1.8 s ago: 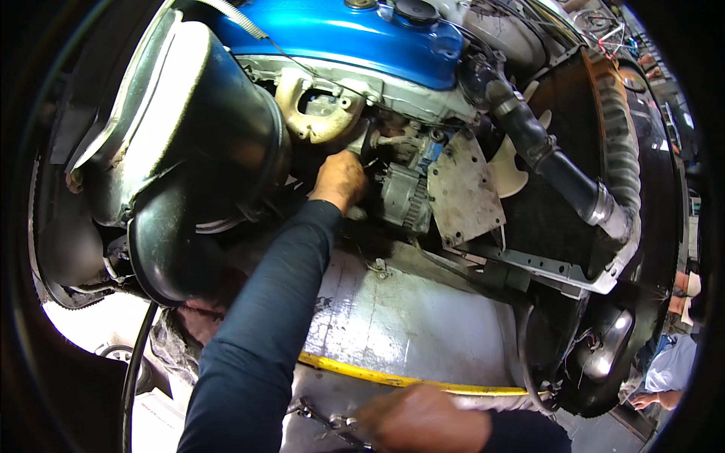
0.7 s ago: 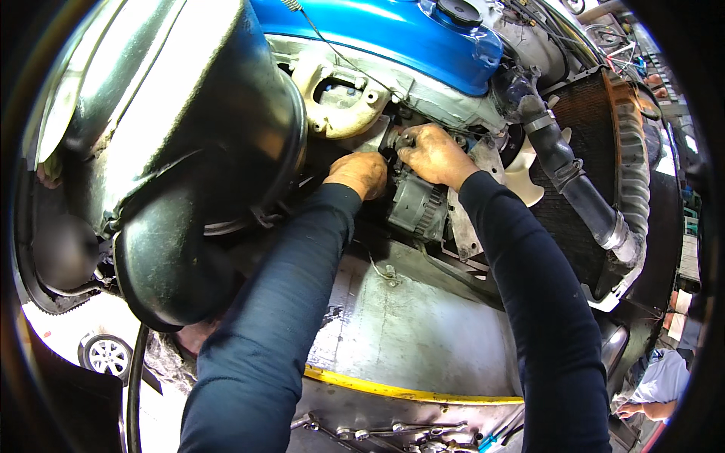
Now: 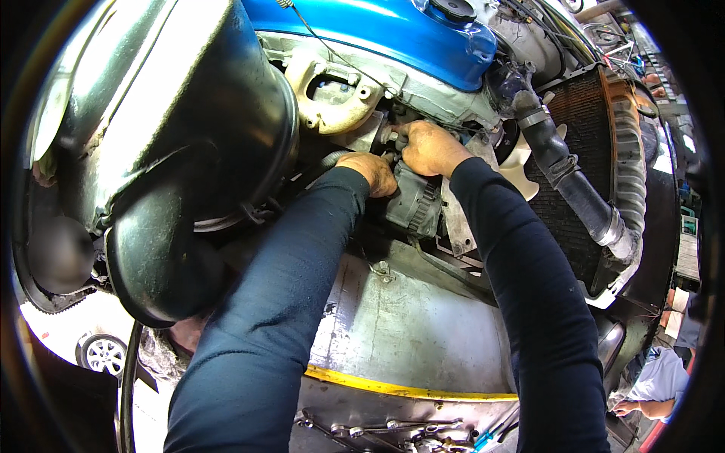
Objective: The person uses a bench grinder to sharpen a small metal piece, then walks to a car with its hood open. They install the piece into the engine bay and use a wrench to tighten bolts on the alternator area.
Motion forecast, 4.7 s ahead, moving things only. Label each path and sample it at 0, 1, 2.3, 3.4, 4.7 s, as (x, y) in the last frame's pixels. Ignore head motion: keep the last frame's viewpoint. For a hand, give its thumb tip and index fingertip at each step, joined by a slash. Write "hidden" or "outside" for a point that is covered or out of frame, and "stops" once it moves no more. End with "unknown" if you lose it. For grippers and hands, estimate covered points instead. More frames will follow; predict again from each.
silver combination wrench: (400, 138) hidden (425, 138) (442, 238) (442, 244)
left hand: (380, 186)/(377, 180) (385, 184)/(382, 182) (360, 176)/(356, 171) (339, 175)/(333, 176) (359, 190)/(358, 187)
right hand: (403, 151)/(406, 146) (421, 149)/(416, 136) (446, 145)/(444, 136) (454, 251)/(451, 239) (457, 257)/(453, 244)

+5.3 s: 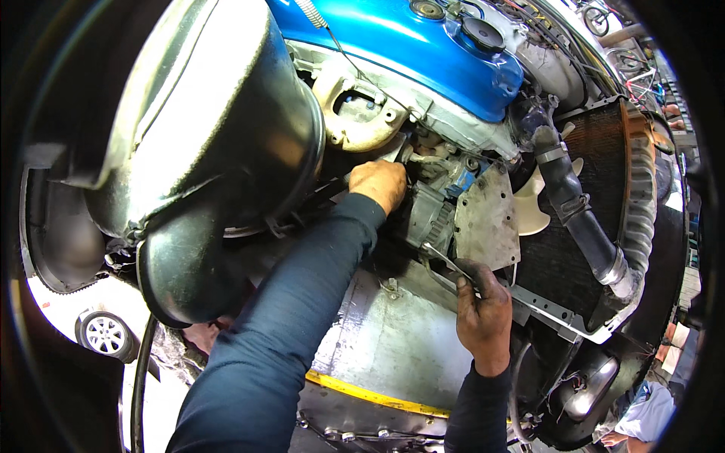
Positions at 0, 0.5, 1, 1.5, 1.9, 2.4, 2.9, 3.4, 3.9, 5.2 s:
silver combination wrench: (451, 264) (428, 160) (414, 159) hidden hidden hidden hidden hidden hidden hidden
braided hose with bent metal pipe end: (403, 156) (379, 164) (357, 172) stops
left hand: (390, 189)/(387, 182) (381, 197)/(383, 196) (399, 194)/(383, 193) (395, 194)/(389, 189) (406, 202)/(409, 188) (404, 202)/(403, 170) (404, 202)/(398, 170) (404, 202)/(403, 167) (401, 199)/(407, 171) (401, 201)/(399, 170)
right hand: (463, 278)/(461, 265) (428, 182)/(429, 173) (419, 167)/(421, 163) (433, 171)/(431, 166) (436, 172)/(437, 168) (426, 169)/(430, 168) (420, 169)/(423, 164) (414, 168)/(424, 160) (416, 193)/(416, 190) (414, 176)/(416, 176)

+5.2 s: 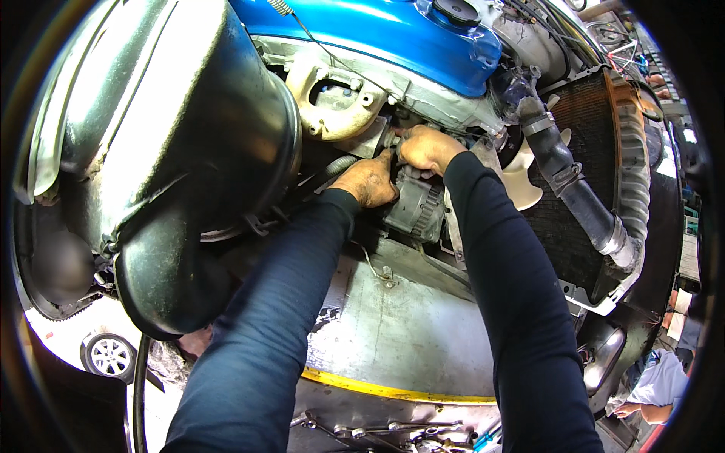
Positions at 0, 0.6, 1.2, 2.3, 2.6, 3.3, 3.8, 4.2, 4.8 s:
right hand: (399, 160)/(400, 160) (404, 177)/(404, 173) (403, 152)/(407, 151) (401, 142)/(408, 139) (407, 144)/(418, 134) (401, 153)/(408, 147) (404, 144)/(414, 139) (405, 181)/(401, 173) (408, 151)/(411, 144)

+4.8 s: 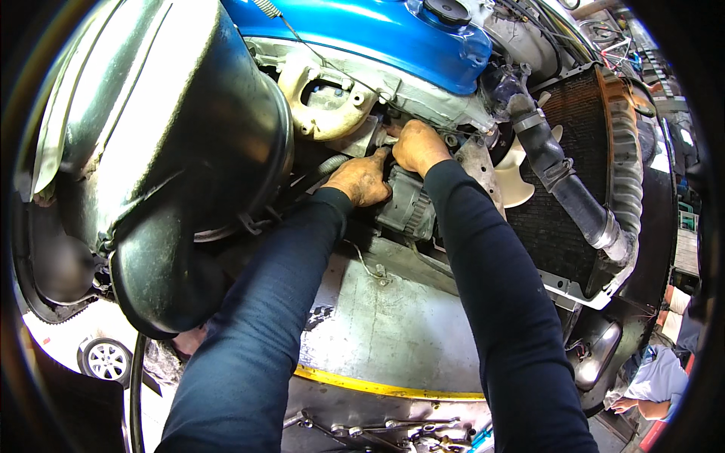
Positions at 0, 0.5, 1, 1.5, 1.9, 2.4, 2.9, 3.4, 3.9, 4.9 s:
left hand: (381, 186)/(380, 150) (379, 185)/(384, 158) (381, 185)/(382, 162) (379, 185)/(383, 168) (379, 187)/(380, 188) (387, 189)/(392, 180) (378, 192)/(382, 178) (391, 189)/(396, 183) (381, 186)/(384, 175) (391, 188)/(397, 181)
right hand: (400, 150)/(402, 143) (399, 151)/(404, 143) (399, 148)/(405, 142) (396, 149)/(400, 141) (394, 151)/(398, 141) (402, 178)/(400, 175) (397, 143)/(402, 133) (394, 176)/(395, 169) (395, 144)/(404, 133) (400, 181)/(396, 174)

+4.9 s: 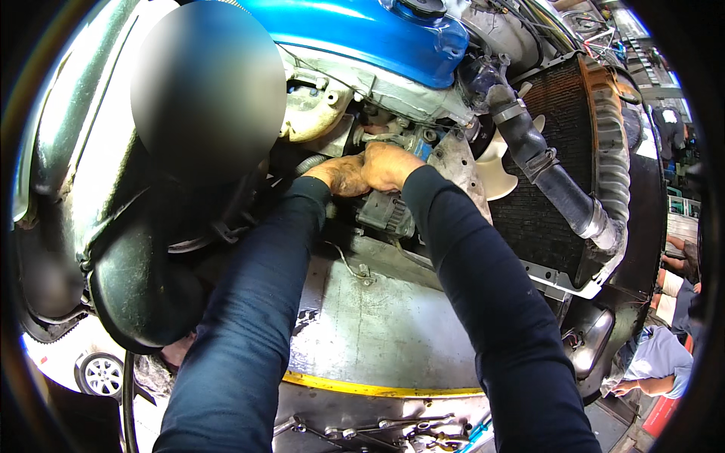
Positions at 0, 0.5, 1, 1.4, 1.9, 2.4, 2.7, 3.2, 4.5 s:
left hand: (372, 186)/(378, 179) (358, 190)/(361, 181) (366, 186)/(370, 180) (375, 187)/(375, 176) (362, 183)/(363, 179) (372, 184)/(375, 178) (369, 190)/(372, 181) (362, 190)/(363, 175) (364, 191)/(361, 179)
right hand: (380, 179)/(376, 172) (374, 145)/(384, 131) (374, 149)/(383, 136) (380, 183)/(376, 176) (377, 144)/(385, 137) (373, 169)/(379, 163) (391, 180)/(386, 180) (394, 167)/(388, 163) (382, 144)/(384, 138)

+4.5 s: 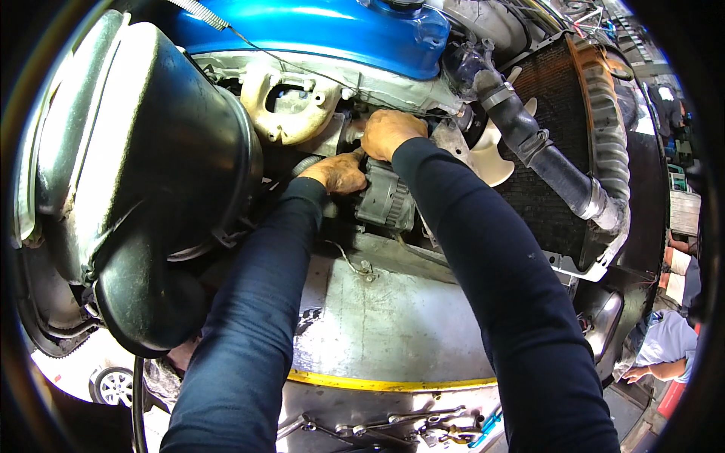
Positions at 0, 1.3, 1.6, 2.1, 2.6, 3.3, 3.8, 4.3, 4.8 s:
right hand: (375, 140)/(378, 134) (380, 157)/(379, 152) (376, 143)/(379, 138) (377, 171)/(373, 164) (374, 156)/(378, 154) (371, 158)/(378, 158) (375, 168)/(379, 166) (373, 144)/(378, 137) (380, 150)/(377, 145)

